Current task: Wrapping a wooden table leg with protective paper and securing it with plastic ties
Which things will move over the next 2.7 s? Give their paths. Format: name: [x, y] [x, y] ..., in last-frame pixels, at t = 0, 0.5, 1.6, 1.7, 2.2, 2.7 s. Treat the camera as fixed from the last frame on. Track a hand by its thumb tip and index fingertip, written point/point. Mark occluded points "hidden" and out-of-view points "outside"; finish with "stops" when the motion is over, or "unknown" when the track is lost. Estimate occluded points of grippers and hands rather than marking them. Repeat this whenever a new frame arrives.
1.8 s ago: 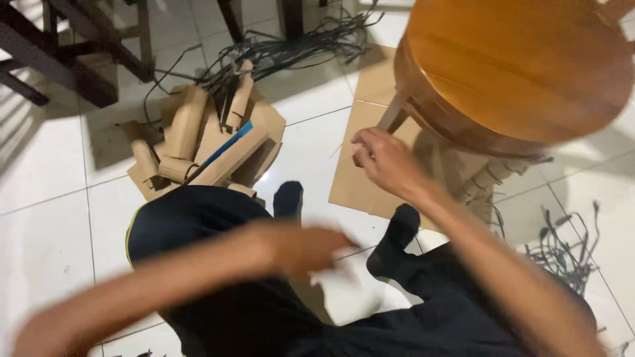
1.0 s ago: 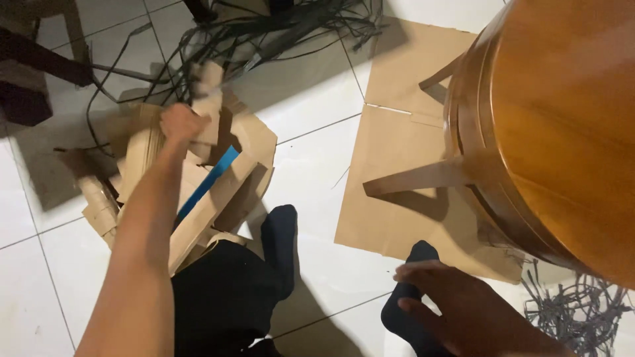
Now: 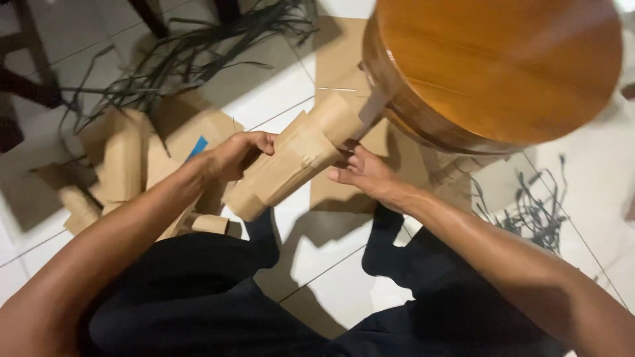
narrow folded cardboard sleeve: [278, 177] [339, 187] [346, 122] [344, 126] [324, 168] [316, 197]
short curved cardboard piece: [313, 144] [350, 154] [319, 148] [323, 151] [301, 102] [320, 126]
left hand: [271, 152]/[288, 151] [318, 174]/[327, 170] [291, 147]/[294, 148] [295, 145]/[299, 145] [287, 123]/[296, 116] [298, 141]/[307, 139]
right hand: [332, 177]/[342, 145] [355, 171]/[374, 131] [357, 137]/[376, 139] [357, 140]/[373, 141] [342, 159]/[346, 151] [341, 138]/[337, 118]

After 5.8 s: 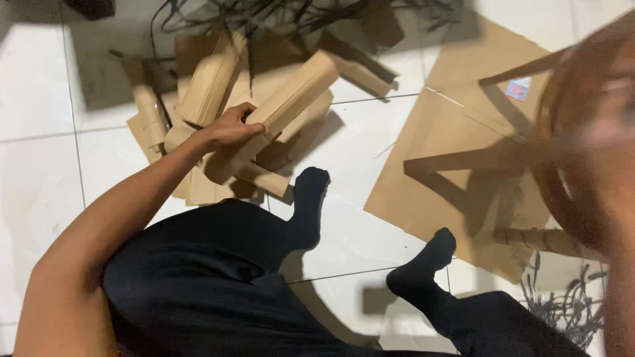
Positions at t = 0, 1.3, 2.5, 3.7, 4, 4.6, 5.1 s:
round wooden table: [580, 129] [580, 129] outside outside stops
long cardboard wrap with blue edge: [273, 114] [453, 229] [610, 312] [406, 316] [428, 338] [449, 312] [415, 273]
left hand: [265, 131]/[256, 117] [467, 159]/[467, 123] [535, 172]/[520, 159] [399, 271]/[391, 251] [362, 338]/[363, 320] [404, 219]/[393, 220] [425, 255]/[429, 220]

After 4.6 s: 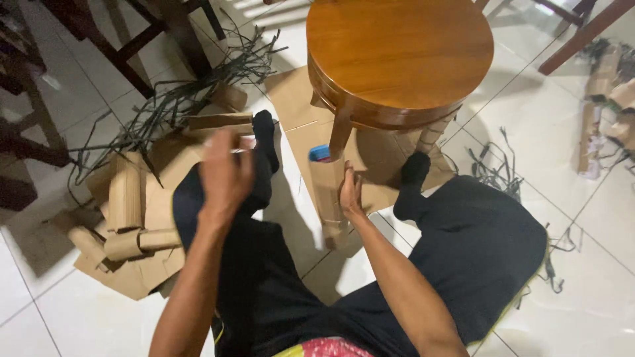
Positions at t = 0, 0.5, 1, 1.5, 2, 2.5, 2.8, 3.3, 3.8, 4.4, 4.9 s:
long cardboard wrap with blue edge: [329, 193] [307, 198] [319, 157] [317, 136] [318, 141] [315, 144] [316, 139] [319, 143] [321, 143] [317, 148] [318, 139]
left hand: [241, 141]/[237, 147] [309, 182]/[307, 166] [304, 156]/[289, 137] [311, 124]/[296, 103] [311, 131]/[295, 107] [311, 140]/[299, 115] [323, 160]/[304, 128] [327, 148]/[317, 129] [325, 153]/[314, 131] [324, 163]/[312, 148] [322, 143]/[317, 125]
right hand: [346, 155]/[354, 166] [340, 154]/[319, 165] [328, 158]/[345, 149] [334, 146]/[341, 146] [327, 150]/[336, 143] [314, 153]/[331, 137] [308, 142]/[324, 147] [308, 140]/[319, 153] [317, 138]/[324, 145] [314, 142]/[325, 157] [320, 144]/[327, 155]

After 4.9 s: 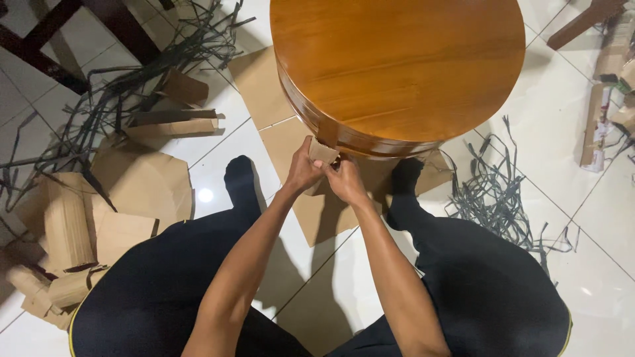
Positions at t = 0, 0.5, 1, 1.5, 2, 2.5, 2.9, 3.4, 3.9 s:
round wooden table: [395, 74] [395, 74] [392, 69] [394, 72] [387, 71] [379, 73] [371, 80] stops
long cardboard wrap with blue edge: [320, 161] [319, 165] [324, 158] [328, 161] [335, 160] [336, 165] stops
left hand: [325, 165]/[319, 142] [332, 169]/[321, 144] [338, 160]/[322, 136] [341, 163]/[324, 138] [348, 160]/[328, 129] [346, 168]/[331, 145] [353, 178]/[334, 143] [334, 170]/[325, 135] [340, 171]/[335, 149]
right hand: [323, 168]/[332, 179] [341, 169]/[348, 151] [445, 119]/[417, 108] [442, 130]/[442, 126] [456, 114]/[438, 107] [456, 123]/[433, 120] [403, 149]/[403, 147] [330, 165]/[350, 161] [325, 162]/[334, 166]

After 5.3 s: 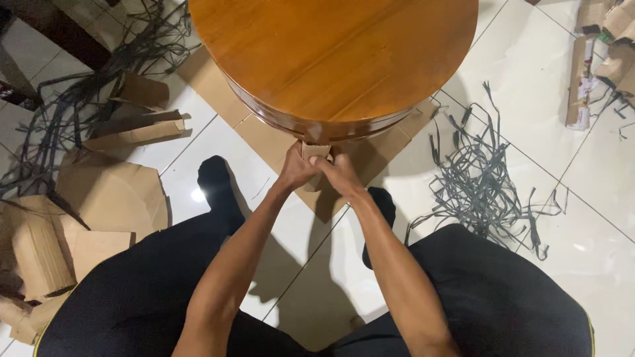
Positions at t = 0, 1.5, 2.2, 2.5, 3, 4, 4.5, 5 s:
long cardboard wrap with blue edge: [315, 161] [316, 163] [328, 157] [345, 165] [355, 162] [322, 161] [313, 159] [321, 165]
dark plastic tie: hidden hidden hidden hidden [416, 214] [357, 133] [334, 132] [333, 142]
left hand: [324, 166]/[318, 144] [333, 146]/[315, 115] [331, 145]/[324, 124] [326, 147]/[314, 122] [323, 140]/[315, 114] [327, 143]/[315, 119] [331, 143]/[317, 117] [331, 145]/[307, 114]
right hand: [312, 157]/[316, 168] [313, 159]/[313, 155] [314, 164]/[320, 149] [342, 174]/[346, 158] [407, 208]/[412, 213] [357, 135]/[354, 141] [343, 138]/[341, 140] [340, 143]/[339, 153]

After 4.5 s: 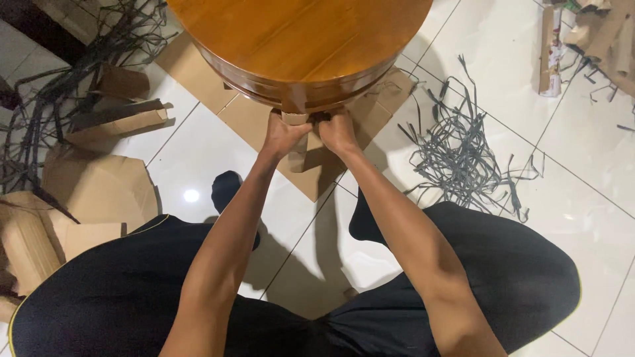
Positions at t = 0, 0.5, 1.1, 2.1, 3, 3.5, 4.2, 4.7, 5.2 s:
dark plastic tie: [316, 118] [315, 126] [302, 138] [301, 151] [312, 129] [299, 133] [305, 135] [309, 137] [311, 134]
left hand: [314, 129]/[299, 105] [313, 128]/[288, 100] [281, 136]/[280, 140] [298, 140]/[302, 142] [306, 139]/[306, 134] [304, 135]/[305, 147] [305, 141]/[304, 154] [298, 141]/[301, 151] [302, 145]/[300, 160]
right hand: [326, 123]/[324, 126] [323, 127]/[322, 137] [321, 133]/[315, 134] [295, 168]/[288, 167] [309, 128]/[304, 126] [309, 139]/[305, 139] [308, 142]/[309, 150] [315, 142]/[313, 139] [334, 120]/[329, 122]

